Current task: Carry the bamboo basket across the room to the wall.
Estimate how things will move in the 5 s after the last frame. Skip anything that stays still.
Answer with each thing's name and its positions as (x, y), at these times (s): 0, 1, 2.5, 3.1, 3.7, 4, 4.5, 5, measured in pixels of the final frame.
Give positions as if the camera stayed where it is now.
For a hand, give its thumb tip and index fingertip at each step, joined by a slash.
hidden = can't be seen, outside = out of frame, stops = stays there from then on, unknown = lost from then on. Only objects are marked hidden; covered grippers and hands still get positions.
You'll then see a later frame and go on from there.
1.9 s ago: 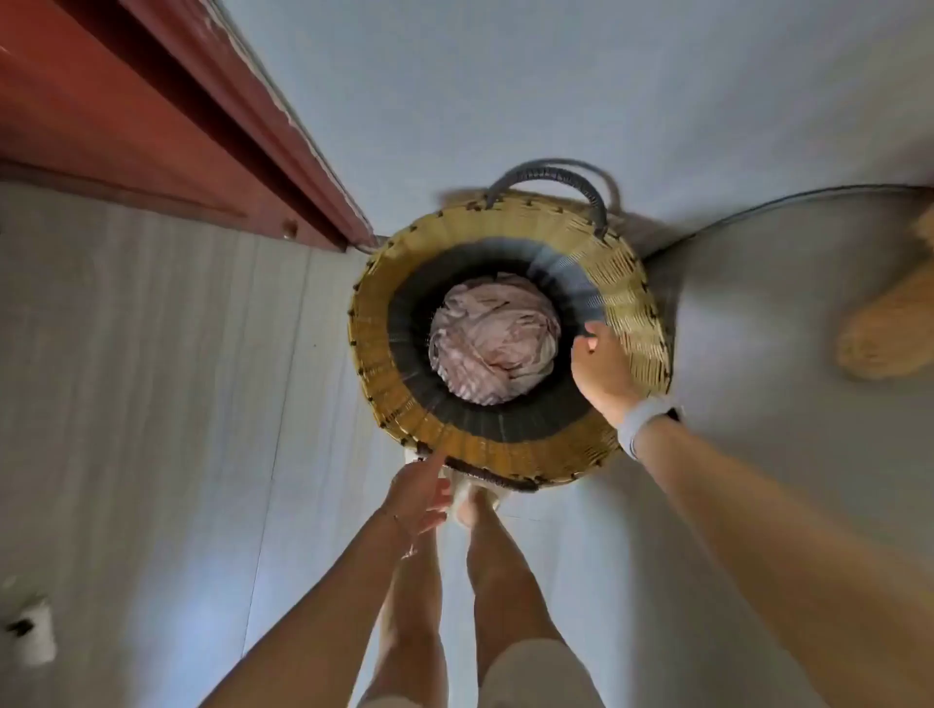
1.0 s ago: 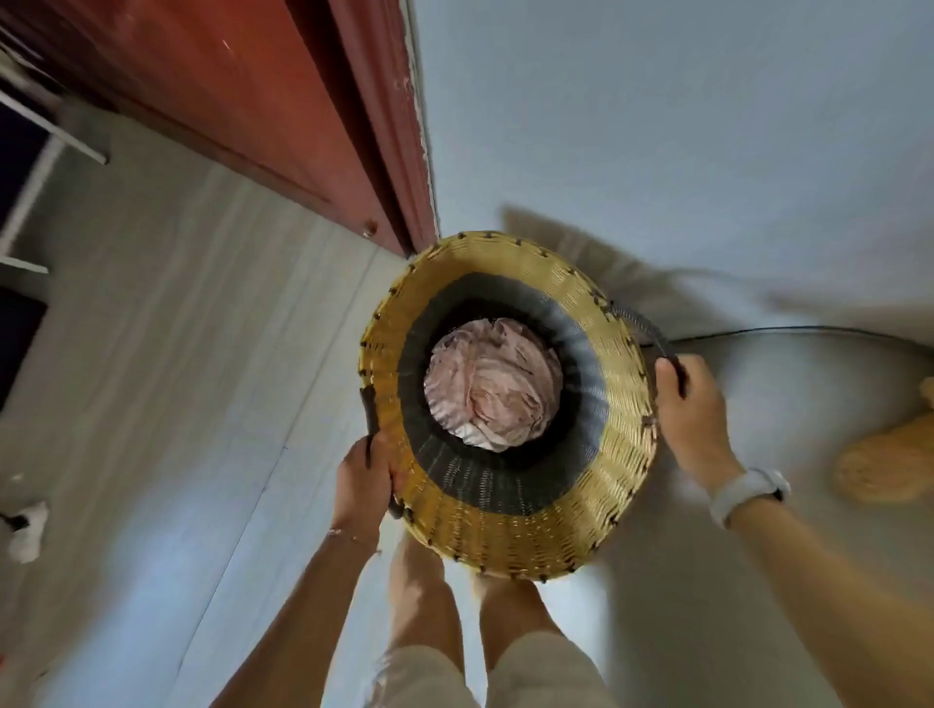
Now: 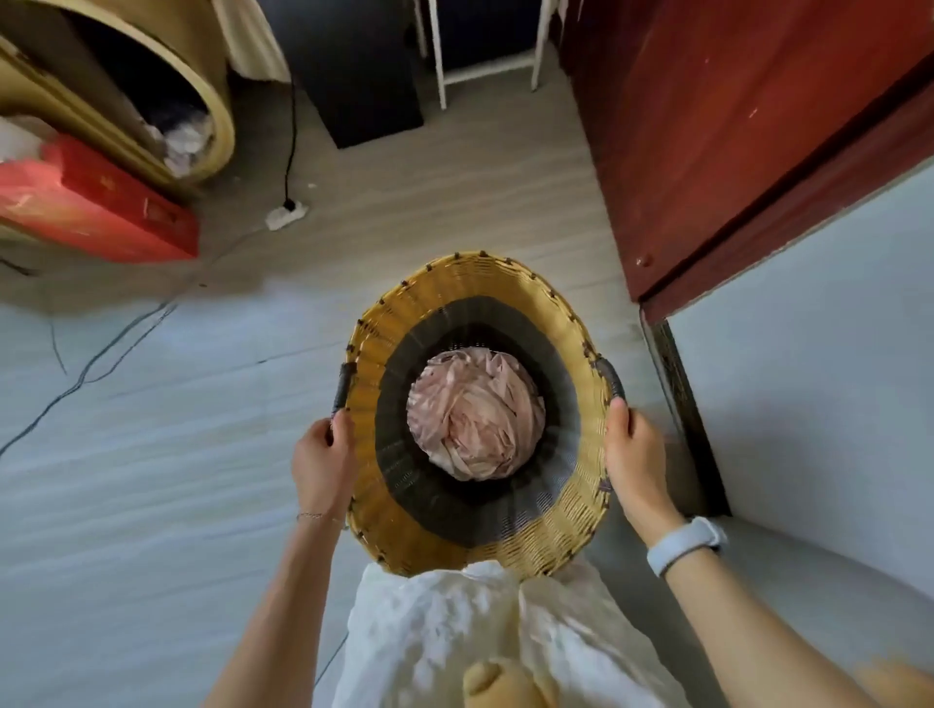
woven bamboo basket with pink cloth: (476, 416) outside outside outside outside outside outside outside
left hand: (344, 406)/(359, 436) outside outside outside outside outside outside outside
right hand: (620, 395)/(612, 433) outside/(4, 529) outside outside outside outside outside outside

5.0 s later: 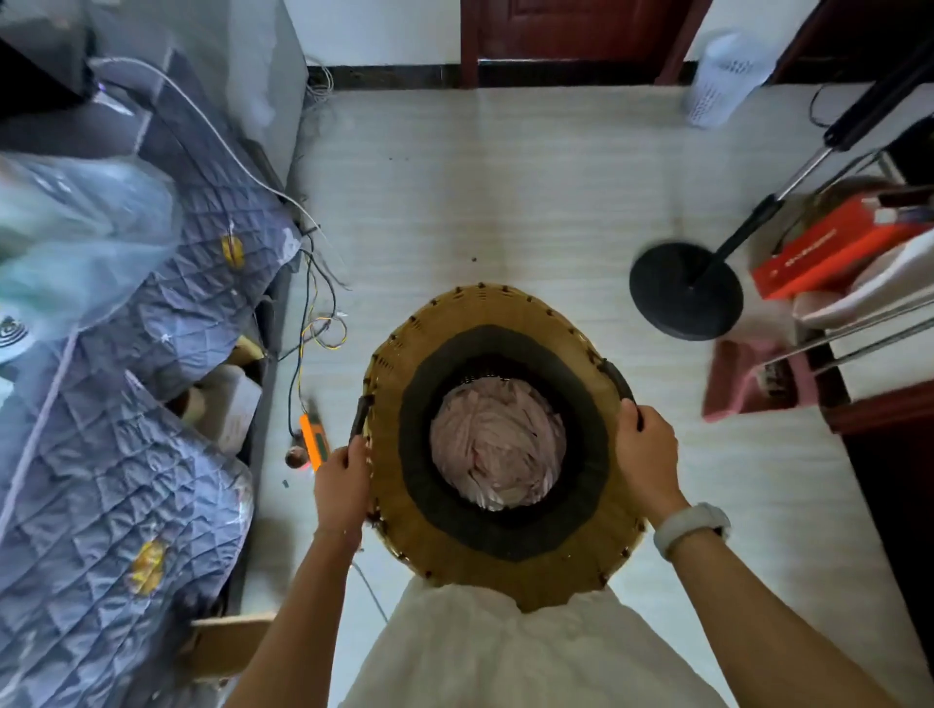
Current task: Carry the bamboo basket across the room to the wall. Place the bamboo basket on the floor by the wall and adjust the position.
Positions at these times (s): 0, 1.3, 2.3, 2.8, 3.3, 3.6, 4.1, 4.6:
woven bamboo basket with pink cloth: (504, 445) (365, 14) outside outside outside outside (349, 3) outside
left hand: (356, 442)/(376, 467) (289, 12)/(299, 25) outside outside outside outside outside outside
right hand: (627, 403)/(613, 421) outside/(435, 6) outside outside outside outside outside outside

